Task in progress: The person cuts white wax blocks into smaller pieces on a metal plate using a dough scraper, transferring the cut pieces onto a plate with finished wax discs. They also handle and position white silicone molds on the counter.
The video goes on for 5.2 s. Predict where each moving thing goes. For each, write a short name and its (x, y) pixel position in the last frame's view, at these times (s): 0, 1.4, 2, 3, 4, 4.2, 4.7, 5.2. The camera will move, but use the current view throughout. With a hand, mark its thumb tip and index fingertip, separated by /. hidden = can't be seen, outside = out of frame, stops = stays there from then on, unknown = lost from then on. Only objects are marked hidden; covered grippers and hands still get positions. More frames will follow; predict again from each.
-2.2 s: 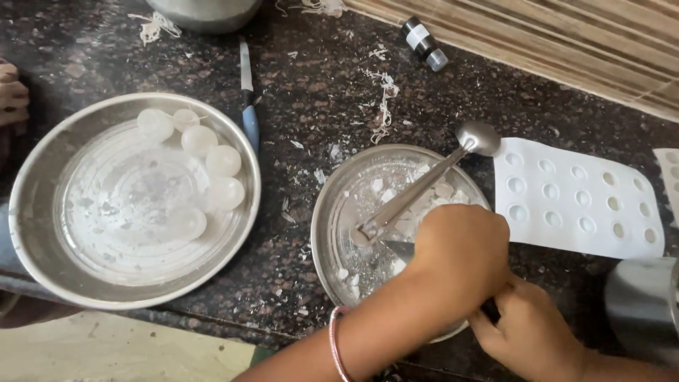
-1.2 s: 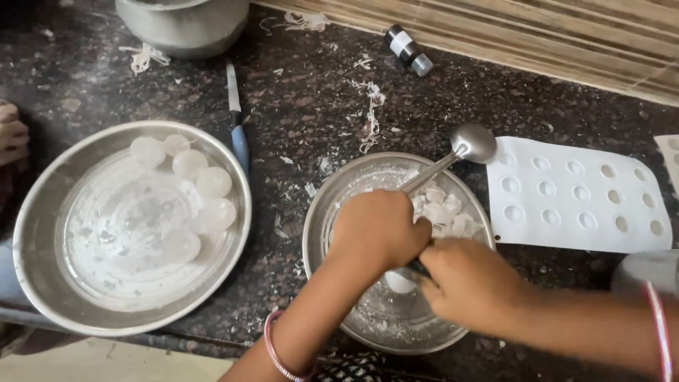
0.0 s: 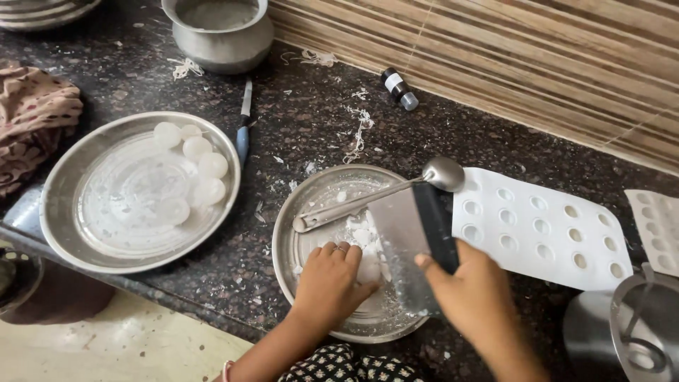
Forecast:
steel dough scraper with black handle: (414, 246) (377, 237) (380, 261) (377, 253) (406, 280) (354, 228) (373, 267) (388, 242)
left hand: (376, 288)/(352, 265) (356, 279)/(348, 274) (413, 207)/(394, 217) (394, 206)/(371, 218) (423, 234)/(407, 244) (435, 223)/(407, 239) (390, 202)/(369, 222) (324, 172)/(328, 156)
right hand: (417, 256)/(431, 267) (382, 253)/(400, 263) (378, 261)/(398, 265) (374, 264)/(386, 263) (390, 280)/(407, 286) (394, 281)/(410, 287) (366, 278)/(378, 271) (390, 255)/(409, 251)

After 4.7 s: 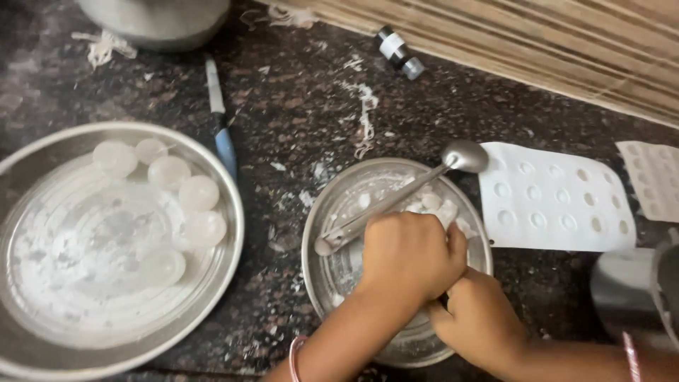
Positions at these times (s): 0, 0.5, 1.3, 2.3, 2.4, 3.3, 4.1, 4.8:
steel dough scraper with black handle: (439, 299) (437, 258) (501, 267) (439, 263) (429, 266) (405, 262) (429, 240) (475, 276)
steel ladle: (403, 195) (403, 195) (403, 195) (403, 195) (403, 195) (403, 195) (403, 195) (402, 141)
white wax chunk: (401, 287) (401, 287) hidden (365, 264) hidden hidden hidden hidden
left hand: (457, 229)/(426, 249) (400, 221)/(400, 197) (399, 286)/(400, 259) (376, 290)/(357, 277) (371, 288)/(356, 277) (456, 178)/(432, 166) (386, 201)/(381, 185) (358, 166)/(357, 163)
right hand: (426, 306)/(434, 294) (445, 276)/(460, 265) (506, 287)/(511, 295) (445, 282)/(465, 294) (433, 289)/(451, 301) (415, 283)/(420, 268) (443, 256)/(452, 243) (482, 298)/(494, 283)

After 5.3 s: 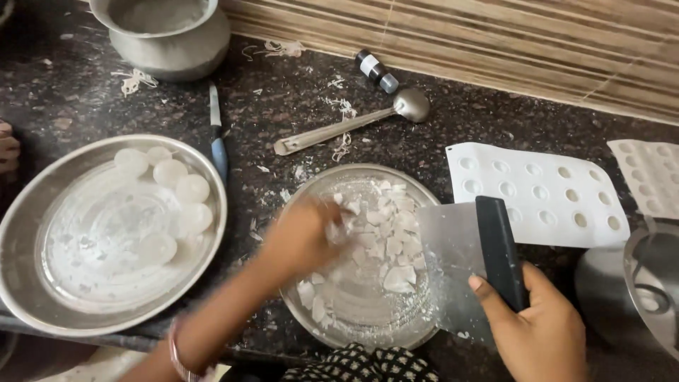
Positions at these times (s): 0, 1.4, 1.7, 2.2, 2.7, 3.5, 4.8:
steel dough scraper with black handle: (470, 265) (408, 243) (406, 240) (393, 229) (368, 215) (422, 234) (391, 237)
left hand: (354, 243)/(349, 219) (382, 284)/(378, 284) (378, 275)/(375, 283) (378, 277)/(374, 281) (376, 278)/(374, 284) (375, 287)/(375, 279) (365, 286)/(371, 274)
right hand: (472, 277)/(493, 270) (420, 259)/(438, 260) (419, 257)/(432, 254) (407, 239)/(419, 236) (383, 227)/(396, 220) (433, 249)/(448, 252) (406, 250)/(421, 245)

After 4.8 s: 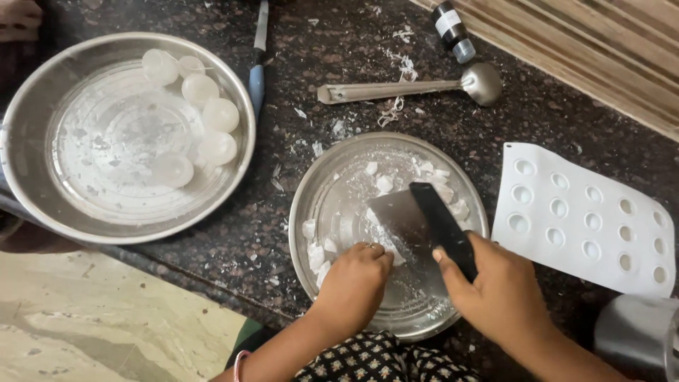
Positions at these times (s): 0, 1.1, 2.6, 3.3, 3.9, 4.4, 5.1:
steel dough scraper with black handle: (422, 236) (430, 220) (399, 213) (422, 219) (382, 219) (363, 208) (431, 232)
left hand: (377, 275)/(385, 264) (378, 284)/(385, 270) (376, 281)/(386, 263) (311, 235)/(313, 203) (295, 248)/(288, 214) (293, 246)/(291, 213) (288, 243)/(284, 215)
right hand: (435, 255)/(453, 253) (442, 240)/(456, 241) (413, 234)/(427, 228) (433, 230)/(444, 237) (395, 232)/(405, 232) (375, 219)/(383, 214) (442, 239)/(451, 223)

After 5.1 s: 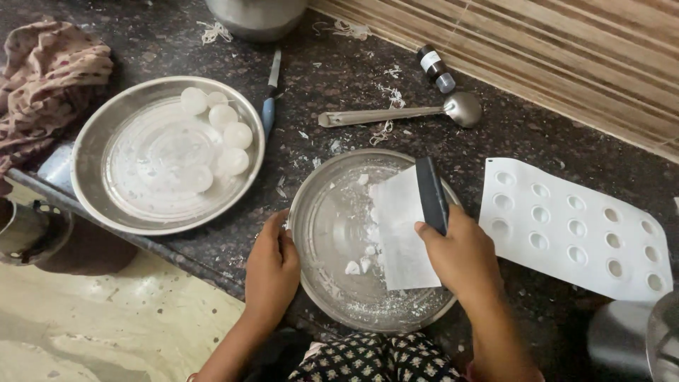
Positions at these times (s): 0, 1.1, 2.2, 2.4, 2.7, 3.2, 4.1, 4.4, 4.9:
steel dough scraper with black handle: (410, 223) (520, 204) (536, 242) (536, 243) (403, 213) (377, 211) (375, 222) (407, 201) (438, 227)
small white wax piece: hidden hidden hidden (402, 198) (357, 219) (349, 221) hidden hidden hidden
left hand: (285, 234)/(282, 211) (357, 245)/(372, 222) (417, 222)/(430, 207) (394, 209)/(389, 203) (348, 236)/(348, 233) (350, 229)/(347, 215) (390, 177)/(393, 144) (349, 148)/(355, 120) (303, 227)/(322, 194)
right hand: (417, 226)/(429, 216) (534, 211)/(536, 199) (549, 251)/(561, 261) (545, 253)/(556, 261) (409, 225)/(424, 225) (384, 223)/(398, 220) (376, 229)/(390, 221) (406, 212)/(423, 207) (446, 233)/(463, 227)

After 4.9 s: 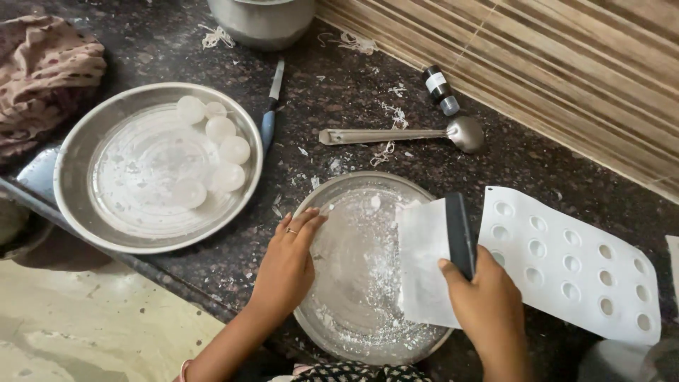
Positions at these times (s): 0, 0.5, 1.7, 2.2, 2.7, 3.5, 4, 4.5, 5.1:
steel dough scraper with black handle: (437, 258) (465, 252) hidden hidden (499, 237) (403, 248) (391, 248) (388, 254) (404, 256)
round white wax disc: (190, 193) (190, 193) hidden (177, 138) (232, 163) (363, 256) (360, 256) (360, 256) hidden
left hand: (299, 249)/(320, 217) (315, 268)/(330, 238) (213, 181)/(217, 160) (178, 142)/(180, 126) (245, 184)/(229, 147) (362, 279)/(363, 239) (344, 250)/(354, 221) (406, 185)/(409, 167) (420, 221)/(410, 222)
right hand: (446, 265)/(462, 259) (475, 263)/(491, 245) unknown

